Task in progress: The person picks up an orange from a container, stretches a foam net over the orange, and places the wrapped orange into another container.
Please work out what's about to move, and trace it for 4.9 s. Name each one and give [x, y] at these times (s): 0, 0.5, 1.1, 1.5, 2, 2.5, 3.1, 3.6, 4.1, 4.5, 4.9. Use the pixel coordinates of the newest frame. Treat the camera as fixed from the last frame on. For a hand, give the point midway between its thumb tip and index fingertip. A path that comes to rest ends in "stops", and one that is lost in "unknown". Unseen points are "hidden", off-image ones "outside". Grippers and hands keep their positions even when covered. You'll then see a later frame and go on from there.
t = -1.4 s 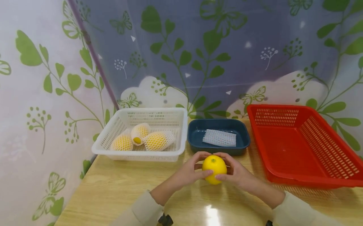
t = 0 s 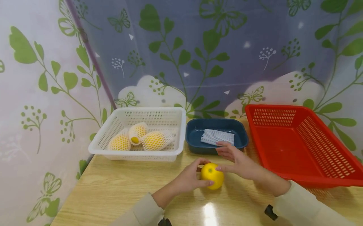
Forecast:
white foam net sleeve: [218, 137] [218, 137] [218, 137] [217, 137] [216, 136] [216, 125] [216, 127] [217, 134] [218, 145] [216, 150] [216, 164]
left hand: [210, 168] [213, 170] [214, 171] [214, 171] [214, 172] [214, 172] [214, 171] [207, 158] [198, 141] [197, 145] [195, 146]
right hand: [215, 152] [219, 125] [217, 130] [220, 135] [223, 136] [225, 125] [225, 127] [228, 138] [227, 150] [223, 154] [231, 136]

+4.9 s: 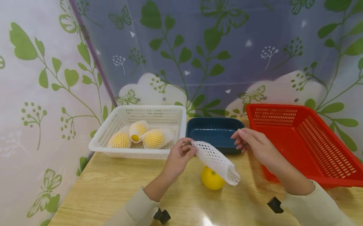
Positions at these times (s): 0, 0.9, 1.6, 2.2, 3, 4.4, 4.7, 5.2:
orange: [213, 178] [213, 178] [213, 178] [213, 178] [213, 178] [214, 174] [213, 162] [213, 148]
white foam net sleeve: [216, 163] [215, 185] [211, 170] [220, 157] [214, 168] [214, 167] [213, 153] [213, 140]
left hand: [195, 144] [204, 150] [201, 155] [207, 155] [203, 165] [205, 159] [204, 148] [203, 137]
right hand: [231, 135] [212, 156] [214, 160] [217, 153] [220, 161] [217, 160] [216, 148] [215, 137]

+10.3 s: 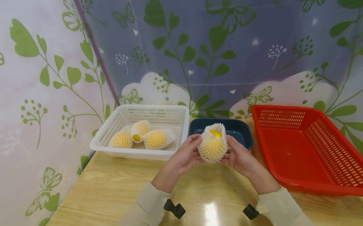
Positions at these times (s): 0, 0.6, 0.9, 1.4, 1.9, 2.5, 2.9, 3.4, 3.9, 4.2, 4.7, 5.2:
orange: [213, 147] [216, 147] [212, 148] [214, 147] [216, 146] [216, 145] [215, 144] [214, 146] [216, 148] [214, 148] [215, 155] [215, 158]
white foam net sleeve: [213, 144] [216, 143] [213, 144] [214, 145] [216, 144] [216, 143] [216, 144] [214, 146] [216, 148] [214, 148] [215, 155] [215, 158]
left hand: [201, 135] [201, 135] [200, 134] [202, 137] [203, 137] [203, 132] [209, 137] [208, 141] [209, 140] [206, 140] [205, 145] [205, 149]
right hand: [220, 134] [221, 134] [220, 136] [221, 133] [222, 133] [222, 134] [220, 135] [217, 137] [221, 136] [219, 140] [219, 147] [219, 148]

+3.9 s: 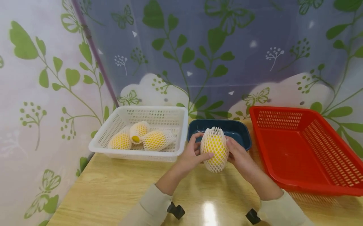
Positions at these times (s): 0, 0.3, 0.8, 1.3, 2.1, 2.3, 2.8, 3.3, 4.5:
orange: [214, 149] [213, 149] [214, 156] [214, 159] [216, 161] [218, 166] [218, 168] [219, 164] [209, 160]
white foam net sleeve: [214, 149] [213, 149] [214, 156] [214, 159] [216, 161] [218, 166] [218, 168] [219, 164] [209, 160]
left hand: [207, 141] [205, 141] [204, 146] [204, 150] [209, 151] [212, 155] [212, 156] [208, 154] [202, 149]
right hand: [220, 137] [218, 141] [218, 148] [218, 149] [218, 151] [222, 157] [222, 157] [220, 152] [217, 147]

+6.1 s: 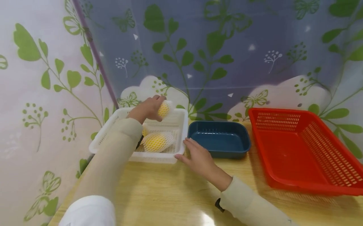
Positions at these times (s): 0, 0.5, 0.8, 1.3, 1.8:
orange: [162, 110] [165, 117] [167, 122] [167, 126] [167, 128]
white foam net sleeve: [164, 110] [166, 117] [168, 122] [168, 126] [169, 128]
left hand: [165, 109] [167, 115] [166, 120] [166, 124] unknown

